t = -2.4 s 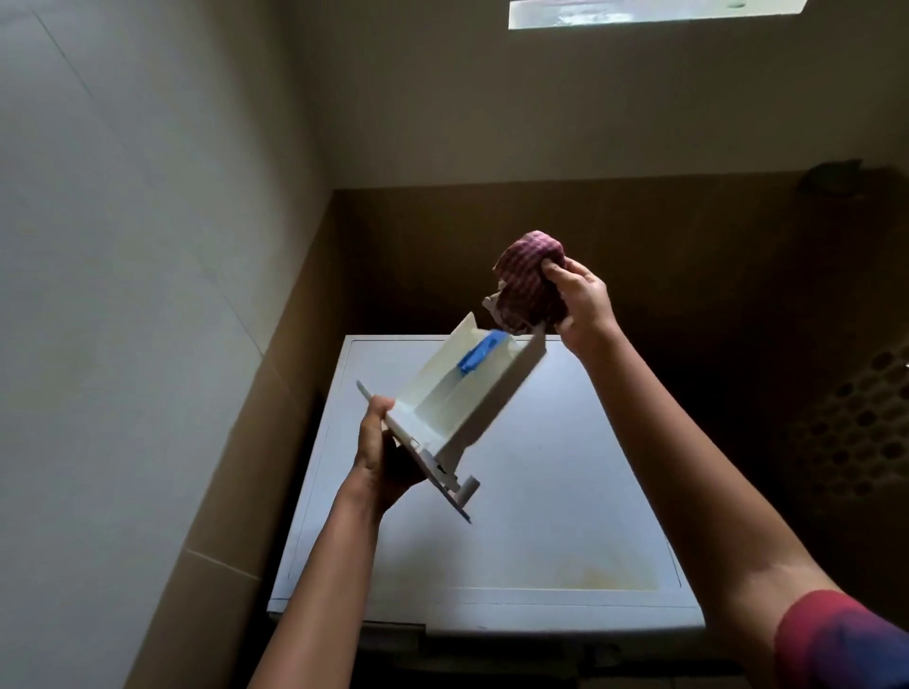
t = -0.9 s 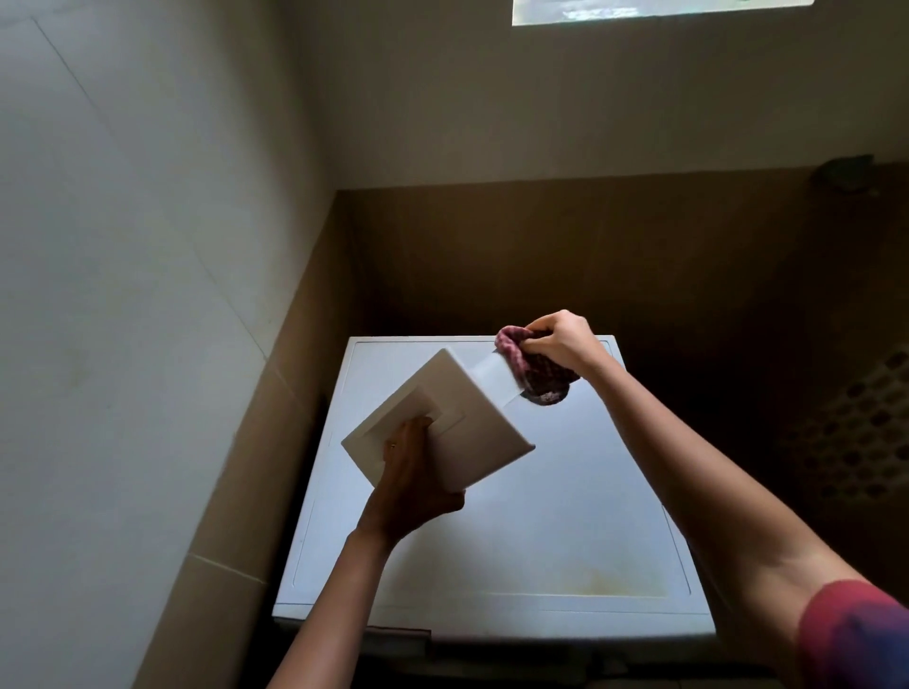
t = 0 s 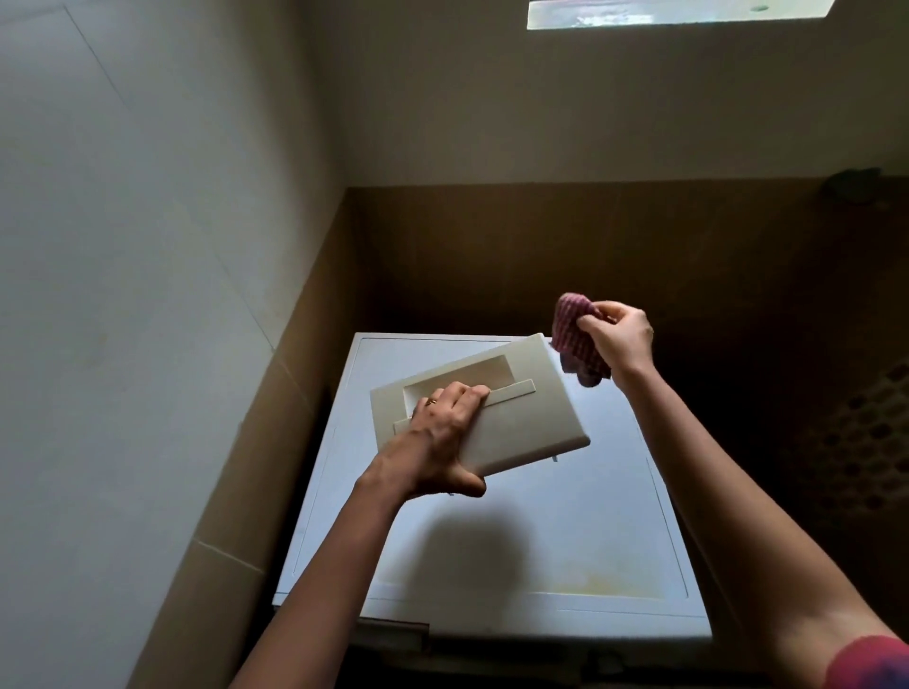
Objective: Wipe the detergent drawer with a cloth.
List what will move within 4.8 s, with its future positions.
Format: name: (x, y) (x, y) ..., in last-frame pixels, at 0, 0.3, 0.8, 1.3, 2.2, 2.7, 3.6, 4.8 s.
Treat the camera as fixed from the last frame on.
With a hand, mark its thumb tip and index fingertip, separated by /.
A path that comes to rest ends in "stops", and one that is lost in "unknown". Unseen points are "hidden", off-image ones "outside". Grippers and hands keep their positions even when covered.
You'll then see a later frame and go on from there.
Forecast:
white detergent drawer: (480, 412) (487, 424) (457, 431) (458, 435) (444, 436) (461, 441) (469, 434) (480, 438)
maroon checked cloth: (577, 337) (535, 343) (524, 412) (522, 398) (475, 371) (519, 375) (522, 376) (575, 423)
left hand: (483, 481)/(485, 385) (497, 482)/(498, 390) (487, 473)/(474, 391) (495, 465)/(468, 390) (365, 416)/(356, 432) (379, 394)/(391, 406) (391, 380)/(399, 400) (365, 384)/(408, 396)
right hand: (583, 321)/(581, 310) (543, 351)/(538, 335) (520, 443)/(513, 427) (530, 414)/(519, 399) (482, 376)/(475, 375) (483, 368)/(485, 371) (485, 377)/(487, 377) (574, 393)/(568, 394)

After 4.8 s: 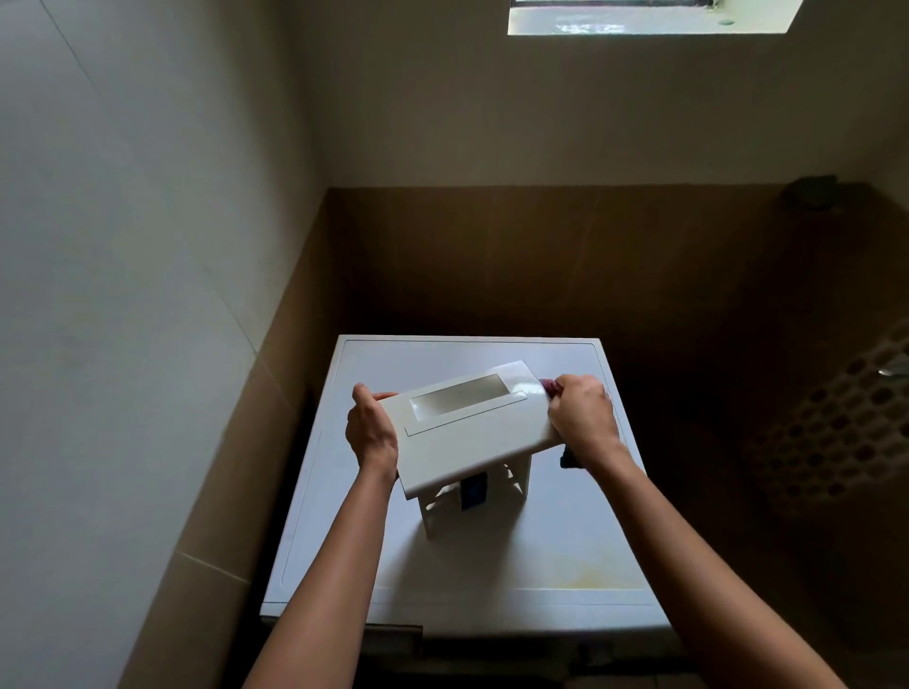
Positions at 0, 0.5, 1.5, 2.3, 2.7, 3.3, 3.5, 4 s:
white detergent drawer: (472, 438) (483, 430) (474, 436) (492, 382) (506, 376) (479, 389) (485, 389) (478, 417)
maroon checked cloth: (564, 420) (464, 437) (564, 422) (537, 388) (500, 428) (601, 332) (586, 300) (461, 341)
left hand: (356, 387)/(399, 398) (353, 392)/(407, 398) (392, 394)/(399, 395) (417, 319)/(440, 352) (439, 366)/(443, 379) (412, 370)/(423, 357) (430, 375)/(437, 371) (419, 385)/(433, 390)
right hand: (563, 391)/(557, 393) (433, 467)/(427, 437) (540, 376)/(547, 392) (497, 377)/(515, 388) (462, 452)/(490, 430) (619, 307)/(631, 300) (589, 281)/(591, 267) (458, 326)/(450, 318)

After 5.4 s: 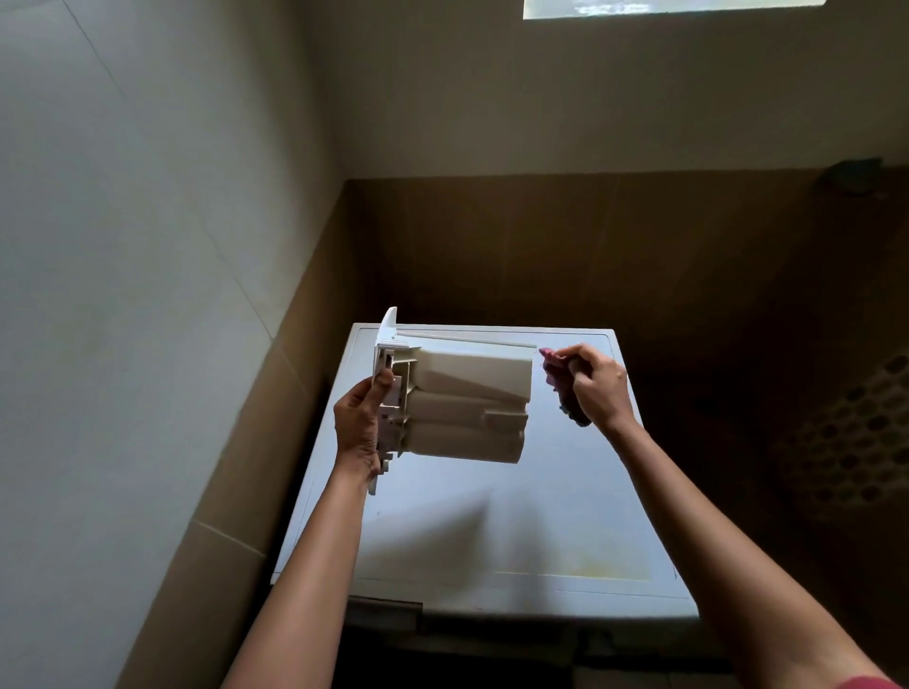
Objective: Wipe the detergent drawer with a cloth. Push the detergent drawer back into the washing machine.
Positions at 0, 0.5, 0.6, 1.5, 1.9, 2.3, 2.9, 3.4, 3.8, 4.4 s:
white detergent drawer: (450, 401) (423, 427) (408, 438) (310, 609) (315, 643) outside outside outside outside outside
maroon checked cloth: (565, 384) (537, 453) (523, 465) (424, 572) (424, 601) (421, 640) (450, 591) (432, 556) stops
left hand: (393, 374)/(399, 380) (333, 417)/(363, 407) (322, 435)/(346, 422) outside/(219, 680) outside outside outside outside outside outside
right hand: (574, 360)/(559, 359) (547, 435)/(534, 424) (525, 446)/(517, 439) (429, 534)/(399, 526) (409, 547)/(402, 568) (401, 600)/(396, 609) (450, 592)/(440, 548) (445, 560)/(422, 544) (427, 587)/(403, 570) (440, 587)/(407, 564)

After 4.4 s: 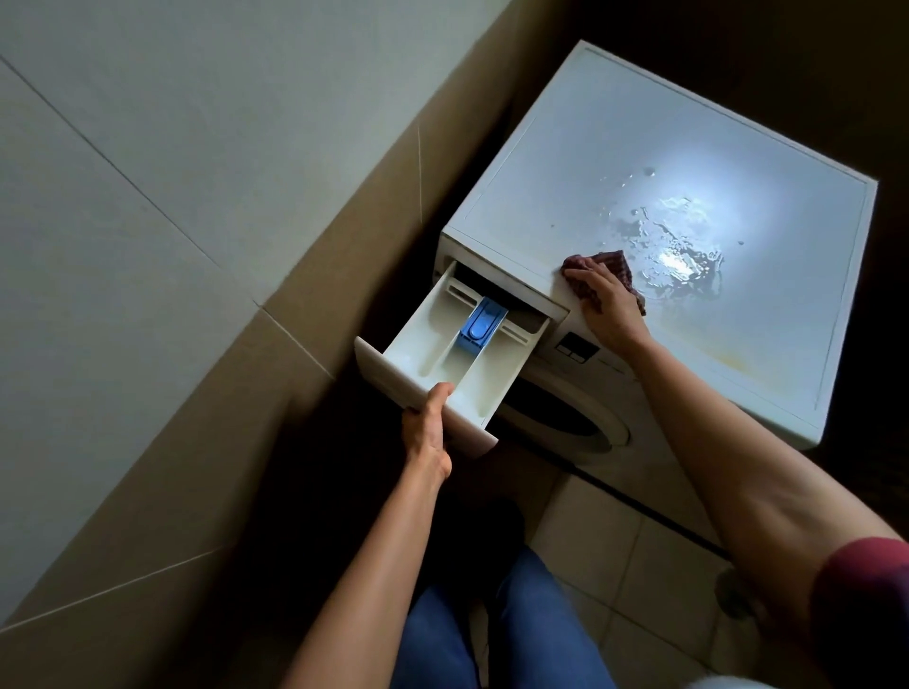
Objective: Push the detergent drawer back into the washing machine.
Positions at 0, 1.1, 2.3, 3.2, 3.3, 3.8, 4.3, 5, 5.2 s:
white detergent drawer: (450, 355) (458, 350) (452, 345) (454, 352) (454, 352) (463, 346) (467, 338) (493, 308) (498, 300)
left hand: (453, 382)/(438, 397) (459, 372)/(438, 395) (447, 360)/(434, 383) (450, 358)/(436, 385) (448, 360)/(435, 385) (466, 347)/(449, 375) (480, 326)/(464, 359) (484, 278)/(487, 304) (493, 265)/(491, 293)

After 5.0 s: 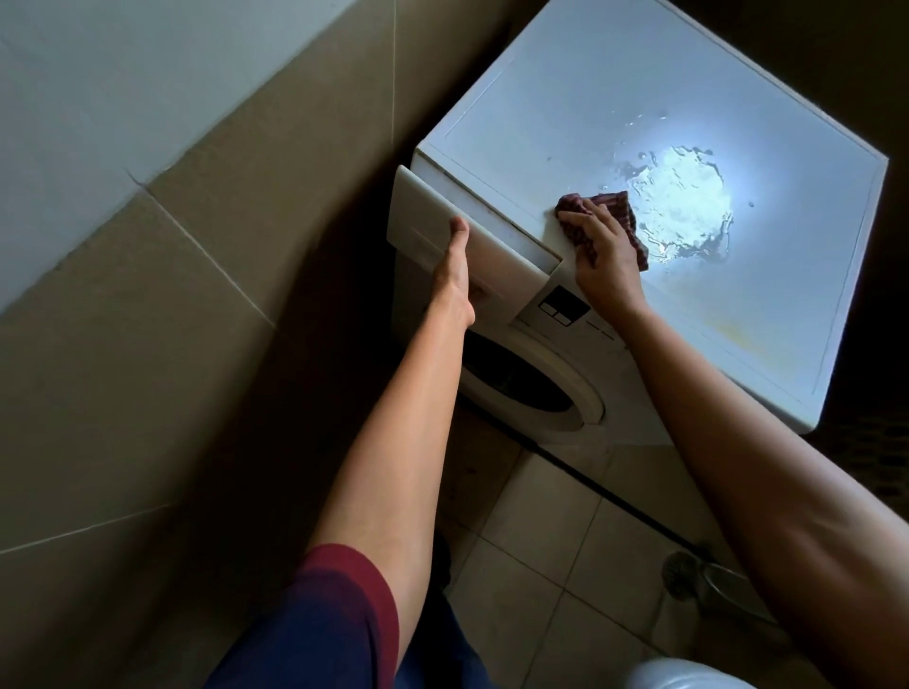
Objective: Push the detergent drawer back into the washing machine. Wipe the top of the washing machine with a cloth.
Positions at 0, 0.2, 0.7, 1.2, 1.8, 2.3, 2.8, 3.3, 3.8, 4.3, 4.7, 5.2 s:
white detergent drawer: (472, 251) (479, 242) (481, 238) (480, 238) (435, 279) (424, 290) (452, 270) (478, 238) (477, 237) (474, 244) stops
maroon checked cloth: (602, 223) (604, 223) (605, 221) (605, 221) (604, 223) (605, 222) (604, 222) (605, 221) (605, 222) (522, 208) (507, 232) (472, 249)
left hand: (465, 208)/(465, 248) (477, 194)/(470, 236) (482, 180)/(478, 225) (498, 188)/(483, 222) (423, 259)/(425, 276) (400, 283)/(412, 291) (437, 245)/(452, 259) (471, 193)/(478, 219) (475, 192)/(469, 230) (385, 290)/(394, 307) (374, 332)/(384, 338) (355, 338)/(363, 339)
right hand: (588, 255)/(564, 219) (588, 254)/(564, 217) (586, 254)/(564, 219) (586, 253)/(565, 219) (588, 254)/(566, 219) (588, 255)/(566, 219) (588, 254)/(566, 219) (586, 254)/(565, 221) (587, 256)/(565, 223) (530, 236)/(538, 183) (468, 284)/(479, 225) (472, 278)/(443, 252)

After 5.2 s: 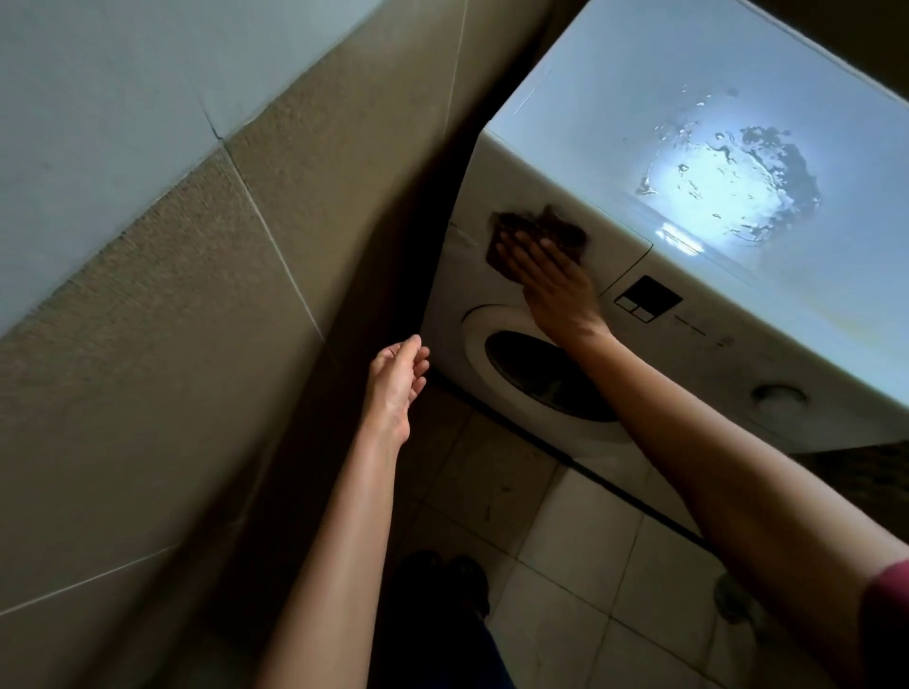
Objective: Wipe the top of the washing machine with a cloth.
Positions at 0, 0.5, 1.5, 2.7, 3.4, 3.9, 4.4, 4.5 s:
maroon checked cloth: (535, 241) (520, 159) (715, 293) (836, 361) (779, 297) (643, 161) (841, 224) (858, 246)
left hand: (416, 340)/(423, 342) (423, 338)/(425, 339) (540, 316)/(535, 318) (669, 319)/(666, 322) (612, 239)/(598, 237) (559, 140)/(539, 135) (577, 92)/(565, 84) (579, 95)/(572, 86)
right hand: (535, 274)/(503, 246) (486, 213)/(475, 158) (669, 319)/(683, 284) (779, 365)/(842, 342) (725, 295)/(779, 263) (598, 166)/(618, 135) (812, 217)/(838, 203) (823, 241)/(853, 228)

